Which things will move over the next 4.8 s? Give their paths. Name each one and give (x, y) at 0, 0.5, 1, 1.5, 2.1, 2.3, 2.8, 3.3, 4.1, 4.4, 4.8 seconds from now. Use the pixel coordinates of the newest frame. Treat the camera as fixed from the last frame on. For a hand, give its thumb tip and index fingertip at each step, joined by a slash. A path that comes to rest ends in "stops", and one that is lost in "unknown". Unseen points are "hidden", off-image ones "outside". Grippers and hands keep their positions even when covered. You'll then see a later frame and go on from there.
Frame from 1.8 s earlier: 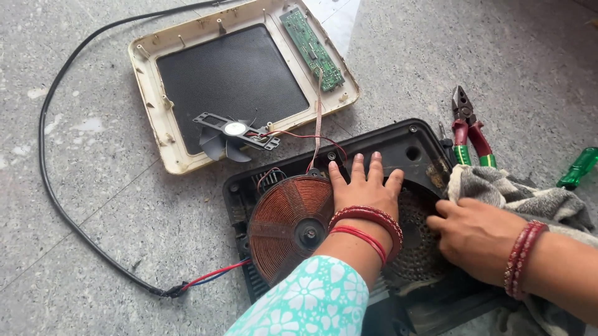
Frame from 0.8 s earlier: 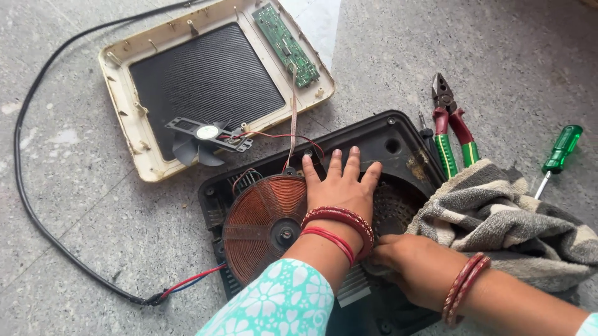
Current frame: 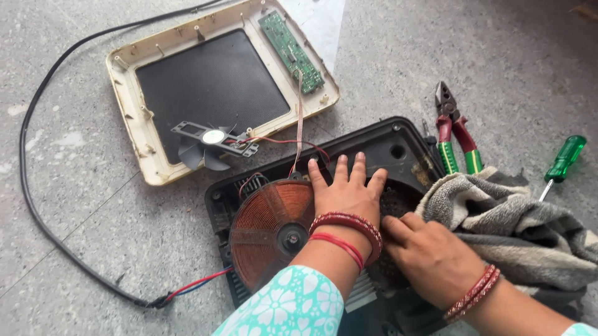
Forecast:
grey and white striped cloth: (505, 229) (520, 231) (511, 231) (520, 228) (519, 240) (502, 238) (516, 220) (488, 195) (484, 227) (504, 226) (483, 228)
black cooktop base with copper coil: (344, 245) (344, 245) (344, 245) (344, 245) (344, 245) (344, 245) (344, 245) (344, 245) (336, 234) (330, 228) (328, 228)
left hand: (366, 216)/(379, 170) (361, 211)/(378, 168) (373, 215)/(380, 170) (364, 210)/(379, 169) (362, 206)/(380, 168) (363, 218)/(379, 168) (356, 207)/(381, 167) (365, 234)/(386, 187) (338, 278)/(340, 244) (330, 286)/(339, 240) (337, 282)/(353, 214)
right hand: (399, 263)/(387, 248) (438, 255)/(432, 250) (402, 248)/(390, 229) (444, 255)/(439, 250) (405, 248)/(391, 227) (396, 283)/(359, 261) (428, 257)/(414, 246) (401, 254)/(414, 248) (385, 292)/(385, 281) (384, 282)/(403, 264) (365, 261)/(358, 244)

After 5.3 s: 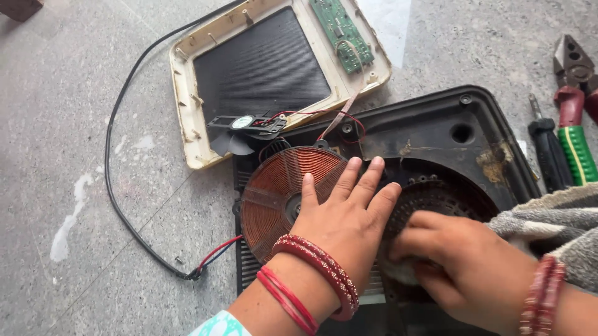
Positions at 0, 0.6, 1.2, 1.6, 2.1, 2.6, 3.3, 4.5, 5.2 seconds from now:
grey and white striped cloth: (559, 229) outside outside outside stops
yellow screwdriver: hidden hidden hidden hidden outside (469, 239) (443, 252) (448, 251) (447, 275)
left hand: (371, 235)/(392, 181) (385, 257)/(410, 183) (410, 249)/(423, 161) (407, 247)/(420, 161) (395, 227)/(417, 167) (382, 223)/(413, 167) (385, 234)/(416, 170) (378, 236)/(413, 172) (386, 227)/(412, 175)
right hand: (417, 272)/(396, 262) outside outside (530, 188)/(522, 142) outside (494, 238)/(471, 223) (460, 254)/(443, 243) (463, 267)/(455, 245) (446, 287)/(445, 258)

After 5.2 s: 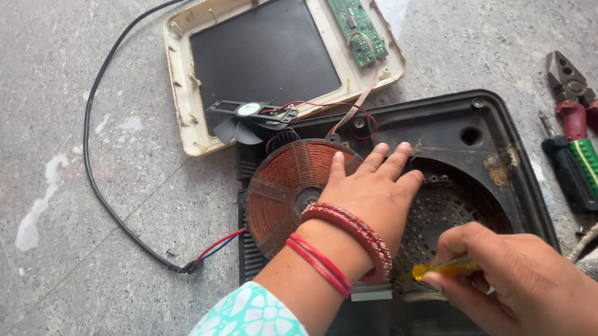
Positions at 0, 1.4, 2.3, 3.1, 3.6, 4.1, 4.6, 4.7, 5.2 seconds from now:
yellow screwdriver: (444, 270) (435, 247) (433, 260) (439, 308) (464, 309) (511, 327) outside outside outside
left hand: (388, 221)/(415, 171) (378, 259)/(399, 190) (392, 229)/(403, 186) (395, 212)/(403, 188) (395, 205)/(411, 175) (418, 286)/(434, 244) (417, 283)/(421, 279) (415, 285)/(419, 281) (418, 285)/(447, 258)
right hand: (443, 282)/(443, 253) (432, 257)/(446, 235) (439, 265)/(453, 245) (475, 307)/(475, 299) (470, 301)/(480, 280) (492, 279)/(496, 275) outside/(498, 327) outside/(496, 328) (542, 278)/(535, 271)

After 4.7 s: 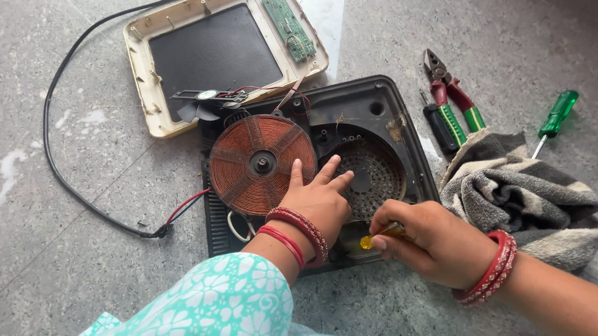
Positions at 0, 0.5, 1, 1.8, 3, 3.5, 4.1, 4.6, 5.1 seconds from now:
grey and white striped cloth: (519, 201) (519, 201) (519, 201) (460, 192) (383, 160) (417, 177) (425, 191) (427, 185) (421, 170)
yellow screwdriver: (381, 237) (396, 187) (450, 106) (401, 136) hidden hidden hidden hidden hidden
left hand: (331, 222)/(336, 222) (332, 220)/(352, 200) (326, 195)/(339, 177) (329, 193)/(342, 173) (332, 190)/(329, 161) (332, 166)/(329, 159) (331, 161)/(329, 165) (331, 166)/(329, 168) (330, 160)/(331, 162)
right hand: (376, 242)/(375, 230) (395, 190)/(392, 187) (457, 125)/(475, 120) (463, 209)/(466, 193) (348, 188)/(338, 158) (366, 197)/(361, 177) (368, 210)/(338, 167) (369, 227)/(337, 221) (372, 185)/(364, 174)

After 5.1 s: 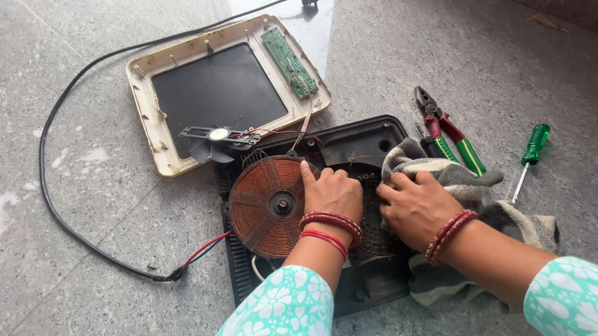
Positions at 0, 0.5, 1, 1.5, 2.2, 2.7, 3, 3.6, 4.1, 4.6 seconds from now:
grey and white striped cloth: (467, 210) (445, 203) (462, 208) (463, 212) (509, 244) (506, 248) (505, 249) (522, 245) (510, 250) (481, 265)
left hand: (350, 191)/(348, 192) (350, 199)/(348, 193) (348, 186)/(347, 187) (346, 185)/(346, 188) (353, 227)/(358, 218) (367, 247)/(365, 243) (366, 251)/(366, 244) (366, 246)/(368, 243) (369, 251)/(369, 242) (435, 256)/(424, 210)
right hand: (392, 213)/(381, 203) (391, 227)/(360, 219) (404, 229)/(387, 217) (397, 202)/(390, 194) (460, 270)/(436, 242) (410, 295)/(386, 256) (411, 299)/(380, 262) (464, 304)/(444, 278) (412, 296)/(390, 277) (475, 240)/(482, 202)

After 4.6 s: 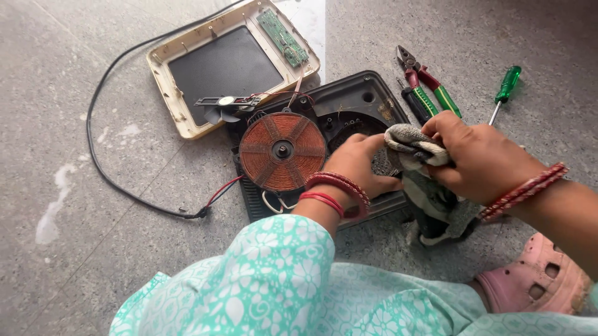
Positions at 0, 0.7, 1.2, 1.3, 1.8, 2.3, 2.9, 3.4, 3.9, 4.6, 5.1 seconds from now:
grey and white striped cloth: (435, 187) (431, 184) (428, 192) (426, 189) (427, 173) (428, 197) (466, 151) (515, 166) (477, 177) (471, 174) (473, 175)
left hand: (396, 183)/(388, 148) (389, 172)/(378, 132) (396, 154)/(388, 137) (392, 154)/(393, 129) (387, 132)/(381, 123) (414, 154)/(413, 132) (427, 190)/(429, 147) (345, 154)/(339, 130) (352, 192)/(360, 184) (359, 201)/(360, 184) (359, 208)/(363, 182)
right hand: (428, 167)/(433, 134) (445, 141)/(438, 140) (425, 166)/(434, 157) (431, 155)/(429, 154) (445, 121)/(459, 122) (424, 142)/(425, 152) (510, 92)/(479, 79) (472, 169)/(465, 142) (403, 228)/(376, 209) (391, 229)/(370, 219) (393, 222)/(370, 217)

